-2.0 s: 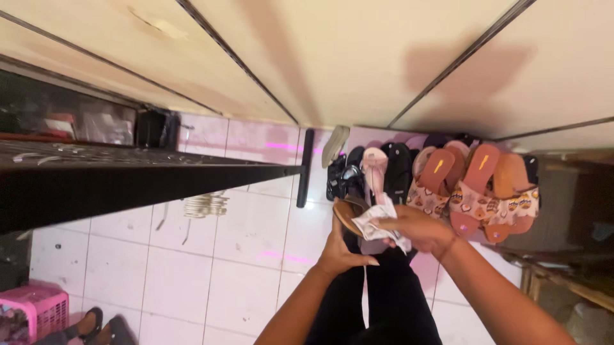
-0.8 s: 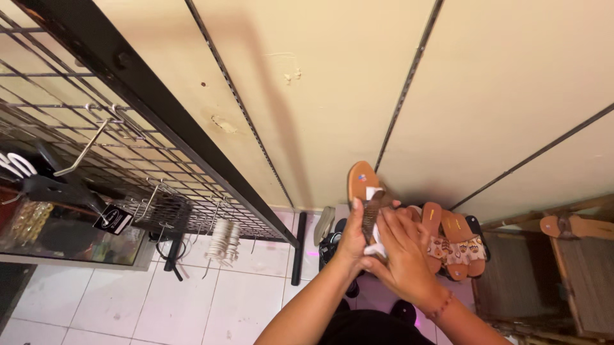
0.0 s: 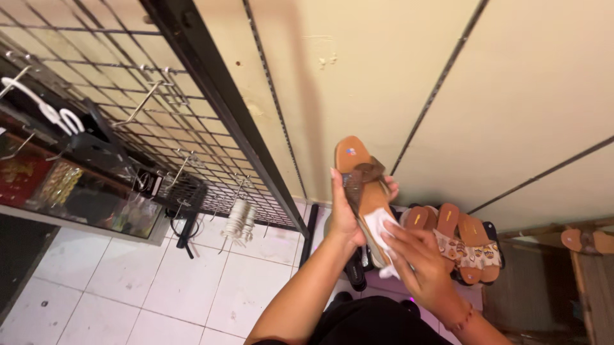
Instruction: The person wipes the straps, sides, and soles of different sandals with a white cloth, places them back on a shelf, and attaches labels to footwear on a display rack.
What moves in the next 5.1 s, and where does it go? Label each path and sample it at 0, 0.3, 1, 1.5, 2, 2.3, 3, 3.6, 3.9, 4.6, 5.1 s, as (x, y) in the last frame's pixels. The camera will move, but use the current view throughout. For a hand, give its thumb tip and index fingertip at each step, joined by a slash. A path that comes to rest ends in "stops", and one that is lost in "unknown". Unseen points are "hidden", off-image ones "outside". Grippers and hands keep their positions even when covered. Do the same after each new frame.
tan wedge sandal with brown strap: (366, 196) (374, 196) (362, 216) (382, 227) (370, 223) (380, 232) (378, 268) (386, 252) (386, 242) (357, 211) (384, 229)
white cloth: (382, 235) (379, 239) (386, 244) (409, 221) (390, 250) (385, 217) (377, 219) (389, 231) (401, 230) (376, 251) (409, 256)
left hand: (331, 173)/(380, 172) (338, 179)/(386, 181) (334, 178)/(360, 185) (352, 188)/(388, 195) (339, 188)/(380, 189) (358, 201)/(389, 192) (367, 213)/(392, 211) (371, 209)/(395, 221) (360, 197)/(393, 198) (316, 184)/(353, 182) (338, 191)/(382, 190)
right hand: (390, 249)/(383, 230) (383, 249)/(379, 231) (399, 271)/(390, 255) (410, 243)/(409, 220) (394, 261)/(386, 241) (387, 218)/(382, 196) (379, 223)/(381, 192) (393, 231)/(395, 214) (411, 229)/(413, 213) (383, 281)/(369, 263) (387, 259)/(391, 238)

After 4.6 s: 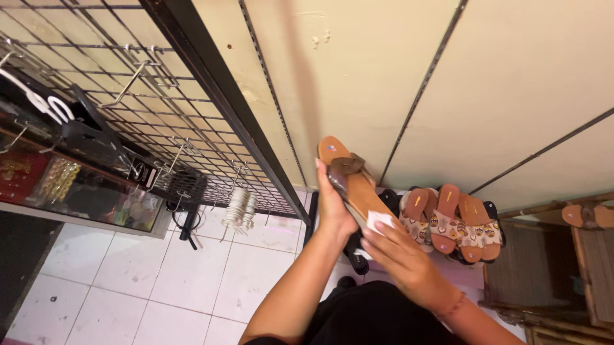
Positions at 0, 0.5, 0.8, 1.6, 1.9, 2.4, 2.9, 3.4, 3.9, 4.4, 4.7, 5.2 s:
tan wedge sandal with brown strap: (358, 188) (386, 204) (385, 189) (392, 199) (394, 218) (403, 230) (389, 212) (384, 194) (372, 196) (376, 192) (412, 221) (398, 216)
white cloth: (378, 225) (412, 230) (408, 227) (415, 223) (472, 171) (386, 206) (391, 217) (376, 239) (399, 250) (404, 256) (453, 210) (467, 199)
left hand: (316, 162)/(353, 159) (339, 168)/(383, 166) (380, 201)/(374, 182) (384, 220)/(370, 197) (393, 229)/(384, 206) (399, 235)/(392, 212) (364, 204)/(389, 207) (355, 193)/(382, 197) (353, 179)/(382, 186) (369, 203)/(379, 189) (404, 243)/(413, 224) (390, 232)/(389, 199)
right hand: (386, 254)/(371, 237) (389, 234)/(393, 213) (401, 230)/(400, 209) (420, 208)/(411, 199) (470, 181)/(469, 164) (401, 221)/(389, 200) (396, 240)/(385, 218) (384, 253)/(371, 239) (404, 261)/(391, 249) (407, 255)/(405, 227) (460, 199)/(454, 174) (451, 208)/(460, 182)

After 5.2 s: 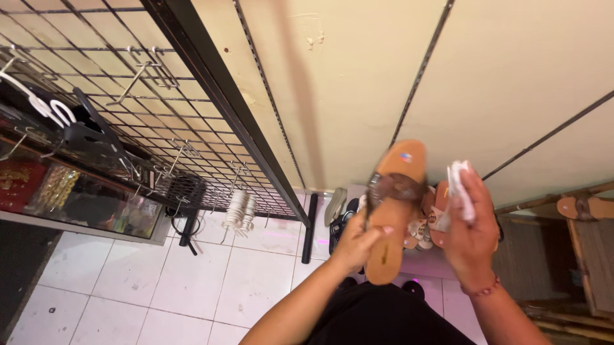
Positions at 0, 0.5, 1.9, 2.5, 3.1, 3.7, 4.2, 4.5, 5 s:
tan wedge sandal with brown strap: (394, 211) (393, 230) (368, 187) (390, 197) (399, 191) (368, 173) (360, 174) (386, 182) (387, 213)
white cloth: (460, 191) (399, 184) (369, 236) (416, 221) (452, 171) (417, 225) (396, 246) (386, 256) (393, 192)
left hand: (387, 227)/(385, 194) (391, 244)/(397, 222) (341, 178)/(375, 182) (384, 201)/(396, 188) (369, 201)/(403, 212) (354, 190)/(372, 193) (361, 187)/(364, 175) (392, 210)/(372, 186) (385, 237)/(376, 199)
right hand: (445, 200)/(452, 175) (398, 203)/(396, 171) (376, 255)/(356, 231) (400, 212)/(393, 207) (444, 177)/(448, 162) (429, 221)/(426, 208) (411, 257)/(396, 235) (396, 241)/(384, 225) (400, 210)/(392, 181)

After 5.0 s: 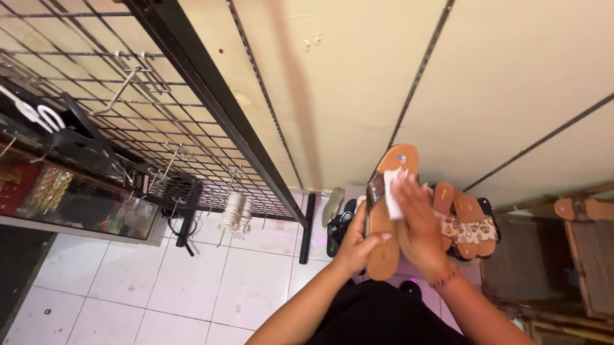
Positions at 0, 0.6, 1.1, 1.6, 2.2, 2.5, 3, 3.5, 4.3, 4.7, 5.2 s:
tan wedge sandal with brown strap: (388, 213) (397, 230) (395, 223) (397, 230) (376, 205) (375, 213) (375, 211) (371, 218) (358, 205) (363, 205) (381, 216)
white cloth: (394, 192) (401, 185) (391, 208) (418, 173) (385, 237) (382, 239) (387, 234) (379, 228) (374, 242) (369, 249) (373, 202)
left hand: (384, 237)/(376, 198) (391, 253)/(392, 204) (388, 248)/(390, 199) (387, 255)/(393, 205) (339, 221)/(385, 189) (344, 214)/(385, 187) (359, 226)/(385, 168) (353, 198)/(381, 181) (336, 164)/(361, 178) (339, 166)/(361, 177) (361, 177)/(389, 178)
right hand: (401, 211)/(393, 181) (404, 203)/(394, 183) (395, 232)/(392, 205) (438, 195)/(418, 170) (404, 247)/(386, 237) (397, 255)/(379, 244) (390, 252)/(382, 233) (387, 240)/(377, 221) (387, 268)/(372, 256) (388, 269)/(373, 257) (379, 222)/(378, 193)

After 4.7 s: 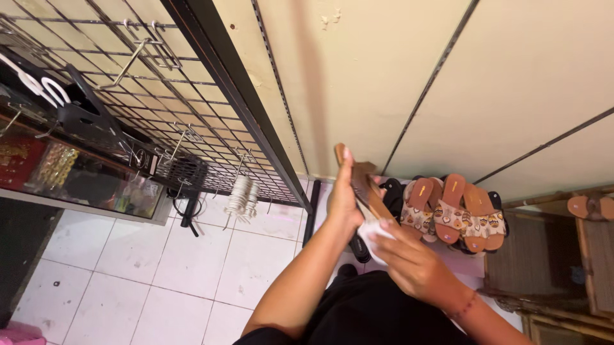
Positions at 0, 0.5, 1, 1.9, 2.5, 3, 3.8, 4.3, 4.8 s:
tan wedge sandal with brown strap: (367, 195) (387, 205) (391, 214) (394, 212) (414, 209) (414, 181) (434, 195) (543, 285) outside
white cloth: (374, 238) (379, 191) (409, 174) (415, 195) (401, 201) (395, 219) (429, 267) (579, 311) (569, 305)
left hand: (345, 154)/(366, 166) (367, 165)/(395, 167) (363, 168)/(396, 167) (364, 190)/(393, 193) (383, 190)/(413, 190) (375, 168)/(410, 173) (416, 195)/(416, 185) (474, 271)/(478, 266) (536, 263)/(537, 256)
right hand: (392, 257)/(378, 245) (385, 211)/(384, 181) (418, 196)/(422, 169) (420, 215)/(417, 187) (393, 223)/(402, 191) (396, 238)/(398, 204) (451, 242)/(437, 230) (598, 302)/(578, 292) (584, 300)/(574, 293)

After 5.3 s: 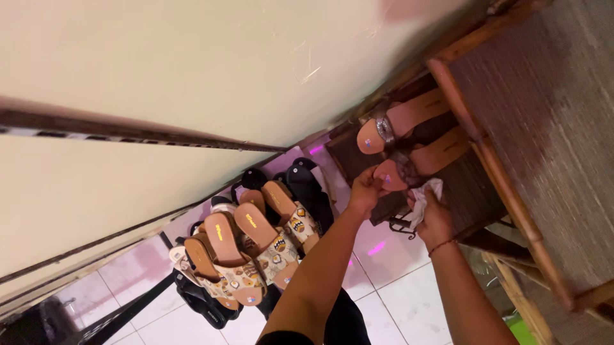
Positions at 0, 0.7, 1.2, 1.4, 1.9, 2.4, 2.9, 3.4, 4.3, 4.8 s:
tan wedge sandal with brown strap: (422, 161) (420, 161) (428, 149) (428, 149) hidden hidden hidden hidden hidden hidden
white cloth: (425, 200) (423, 199) (398, 236) (360, 249) outside outside outside outside outside outside
left hand: (384, 175)/(385, 166) (381, 171)/(380, 163) (355, 204)/(349, 186) (308, 223)/(309, 210) outside outside outside outside outside outside
right hand: (427, 189)/(423, 185) (425, 189)/(416, 187) (400, 227)/(393, 223) (364, 241)/(357, 234) (175, 344)/(169, 327) outside outside outside outside outside

